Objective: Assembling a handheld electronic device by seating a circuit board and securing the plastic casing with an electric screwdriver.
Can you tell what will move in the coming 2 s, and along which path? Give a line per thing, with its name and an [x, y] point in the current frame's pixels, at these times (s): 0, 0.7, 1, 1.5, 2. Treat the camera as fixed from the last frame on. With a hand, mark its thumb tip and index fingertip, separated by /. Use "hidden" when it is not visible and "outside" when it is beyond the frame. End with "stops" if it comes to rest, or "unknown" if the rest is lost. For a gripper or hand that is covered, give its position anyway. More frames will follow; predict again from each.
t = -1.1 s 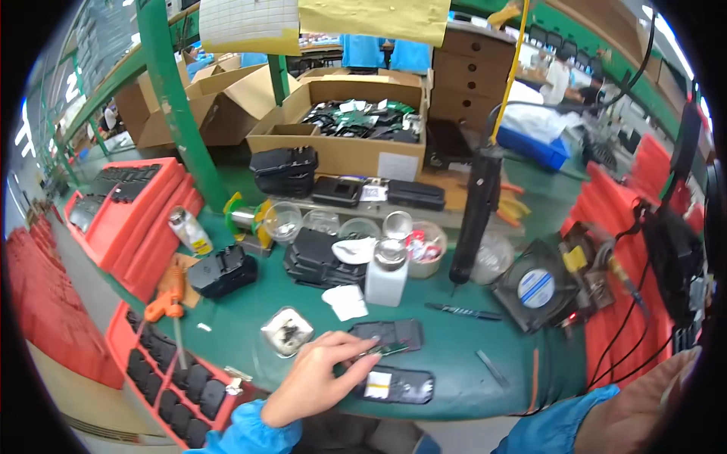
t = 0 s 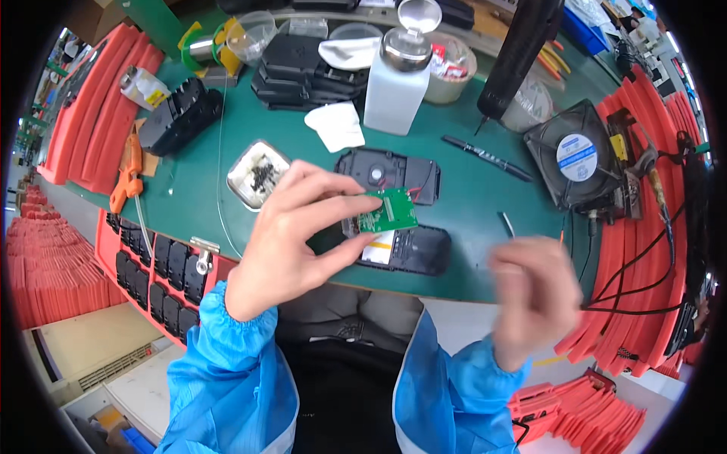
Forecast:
green circuit board: [384, 211] [393, 251] stops
black casing cover with red wires: [389, 175] [382, 194] [387, 202] [389, 193] [389, 192]
left hand: [357, 240]/[369, 201] [358, 280]/[388, 251] [362, 282]/[389, 253] [362, 277]/[390, 248] [360, 285]/[385, 239]
right hand: [486, 266]/[505, 251] [413, 280]/[436, 252] [415, 279]/[431, 257] [416, 284]/[415, 247] unknown

